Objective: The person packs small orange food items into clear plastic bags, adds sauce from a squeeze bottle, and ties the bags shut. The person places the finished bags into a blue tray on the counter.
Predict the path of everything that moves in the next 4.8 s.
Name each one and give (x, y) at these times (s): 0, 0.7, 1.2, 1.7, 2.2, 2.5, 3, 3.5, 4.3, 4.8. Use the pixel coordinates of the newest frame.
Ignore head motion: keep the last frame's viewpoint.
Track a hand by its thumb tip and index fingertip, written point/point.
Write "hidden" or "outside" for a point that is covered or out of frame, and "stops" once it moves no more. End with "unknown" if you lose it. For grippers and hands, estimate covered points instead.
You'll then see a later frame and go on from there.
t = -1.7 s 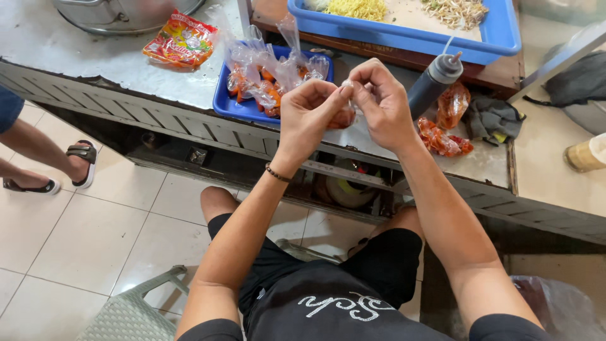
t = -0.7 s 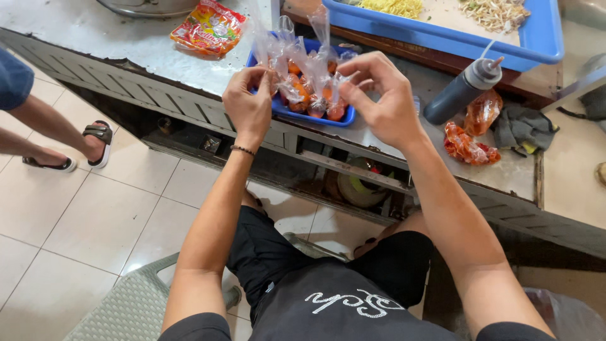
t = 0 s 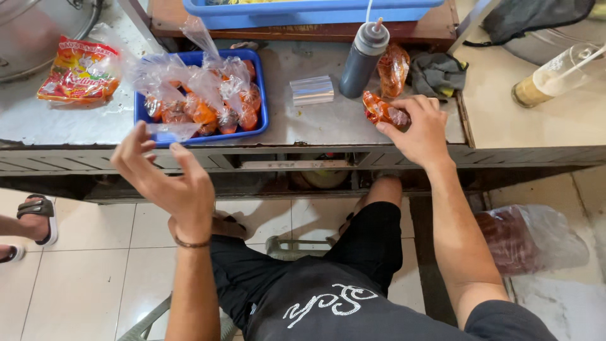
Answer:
small clear plastic bag: hidden hidden hidden hidden hidden (301, 90) (318, 76) (329, 85) (329, 136) (319, 122)
dark gray cloth: (437, 75) (421, 67) (421, 76) (431, 75) stops
left hand: (174, 145)/(135, 122) (325, 202)/(330, 190) (311, 198)/(315, 187) (82, 167)/(70, 160) (329, 228)/(331, 215) (330, 238)/(334, 226) (310, 118)/(301, 89) (331, 93)/(330, 97) (325, 119)/(329, 124) (331, 120)/(305, 118)
right hand: (380, 130)/(393, 108) (429, 63)/(437, 76) (432, 75)/(442, 76) (412, 89)/(422, 79) (328, 115)/(332, 111) (307, 100)/(312, 99) (333, 78)/(331, 79) (386, 78)/(363, 71) (337, 126)/(335, 125) (337, 118)/(342, 119)

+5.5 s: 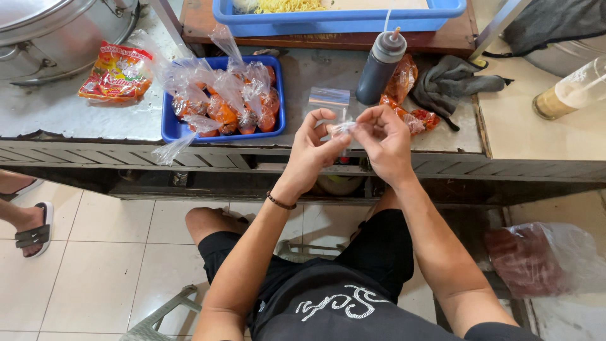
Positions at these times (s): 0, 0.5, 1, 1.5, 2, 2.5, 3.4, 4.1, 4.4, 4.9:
small clear plastic bag: (342, 130) (346, 127) (343, 133) (341, 129) (346, 125) (348, 123) (351, 114) (350, 118) hidden hidden
crumpled orange-red sauce packet: (416, 118) (416, 118) (416, 118) (416, 118) (416, 118) (398, 117) (401, 112) (389, 116) (351, 112) (347, 112)
left hand: (349, 135)/(334, 118) (337, 137)/(334, 124) (343, 143)/(336, 129) (329, 132)/(326, 127) (343, 132)/(342, 127) (339, 122)/(337, 120) (343, 110)/(342, 107) (341, 112)/(331, 93) (349, 113)/(345, 112) (340, 108)/(342, 109)
right hand: (352, 127)/(359, 120) (356, 123)/(366, 115) (353, 127)/(362, 121) (349, 145)/(345, 143) (355, 139)/(351, 133) (395, 133)/(407, 113) (379, 126)/(398, 120) (389, 129)/(386, 107) (345, 152)/(356, 107) (350, 150)/(349, 164)

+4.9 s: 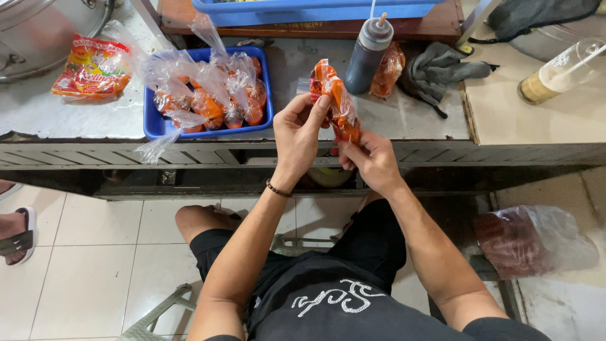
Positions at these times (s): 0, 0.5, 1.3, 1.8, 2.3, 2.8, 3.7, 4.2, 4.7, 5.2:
small clear plastic bag: hidden hidden hidden (346, 104) (346, 104) (345, 109) (336, 121) (338, 117) (337, 120) (338, 122)
crumpled orange-red sauce packet: (337, 102) (342, 106) (358, 110) (365, 115) (381, 127) (367, 119) (356, 119) (355, 118) (351, 118) (349, 119)
left hand: (329, 99)/(331, 100) (331, 101)/(335, 106) (351, 116)/(356, 110) (368, 138)/(360, 114) (332, 121)/(332, 113) (338, 109)/(335, 110) (334, 112)/(333, 112) stops
right hand: (341, 141)/(340, 156) (345, 153)/(343, 158) (340, 151)/(344, 140) (353, 137)/(356, 142) (360, 152)/(364, 124) (361, 154)/(382, 122) (353, 141)/(377, 124) (359, 136)/(376, 118) (366, 125)/(369, 111) (363, 115)/(370, 113)

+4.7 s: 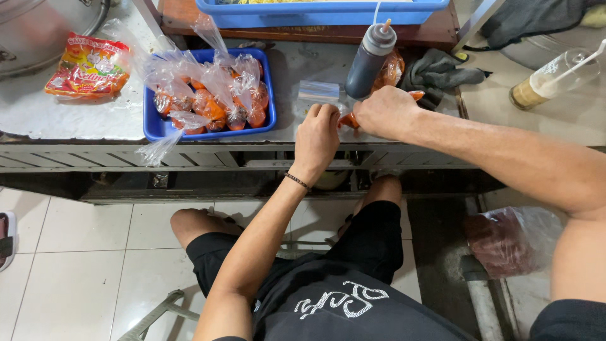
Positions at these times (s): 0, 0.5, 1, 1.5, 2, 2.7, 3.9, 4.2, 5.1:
crumpled orange-red sauce packet: (352, 119) (351, 120) (347, 116) (343, 115) (338, 117) (369, 98) (373, 67) (372, 60) (404, 79)
left hand: (336, 113)/(335, 115) (336, 113)/(334, 114) (332, 110)/(330, 111) (330, 111)/(329, 111) (327, 110)/(327, 110) (328, 102)/(327, 98) (354, 58)/(358, 59) (355, 52)/(356, 55) (393, 70)/(392, 73)
right hand: (367, 126)/(370, 112) (364, 116)/(371, 115) (352, 125)/(362, 110) (353, 115)/(362, 111) (345, 122)/(355, 116) (376, 117)/(368, 109) (354, 115)/(354, 122) (369, 104)/(375, 124) (376, 132)/(365, 135)

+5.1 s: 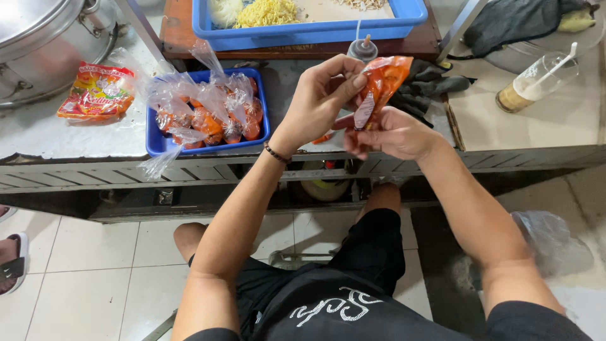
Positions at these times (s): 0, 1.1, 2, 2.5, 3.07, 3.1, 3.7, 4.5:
crumpled orange-red sauce packet: (380, 87) (367, 82) (370, 90) (360, 104) (343, 117) (344, 117) (337, 122) (332, 127)
left hand: (365, 79)/(365, 82) (351, 73)/(350, 76) (354, 85)/(351, 80) (308, 100)/(303, 98) (313, 120)/(316, 114) (313, 120)/(316, 114) stops
right hand: (359, 138)/(350, 141) (361, 126)/(354, 119) (346, 112)/(354, 117) (348, 112)/(359, 107) (347, 135)/(354, 115) (348, 135)/(356, 115) (349, 120)/(357, 121) (342, 130)/(347, 120)

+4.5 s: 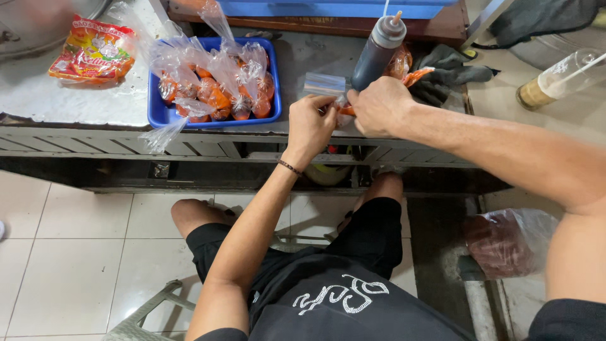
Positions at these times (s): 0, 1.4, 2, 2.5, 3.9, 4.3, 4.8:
crumpled orange-red sauce packet: (350, 110) (410, 78) (408, 75) (408, 76) (470, 97) stops
squeeze bottle of dark sauce: (378, 52) (378, 52) (378, 52) (378, 52) (378, 53) (395, 64) (395, 66)
left hand: (334, 104)/(338, 98) (329, 106)/(333, 100) (329, 106)/(333, 100) (330, 106)/(335, 101) (323, 102)/(327, 96) stops
right hand: (359, 114)/(365, 103) (357, 109)/(362, 106) (357, 107)/(359, 109) (346, 115)/(360, 112) (361, 69)/(382, 31) (388, 64)/(370, 59) (381, 69)/(368, 61)

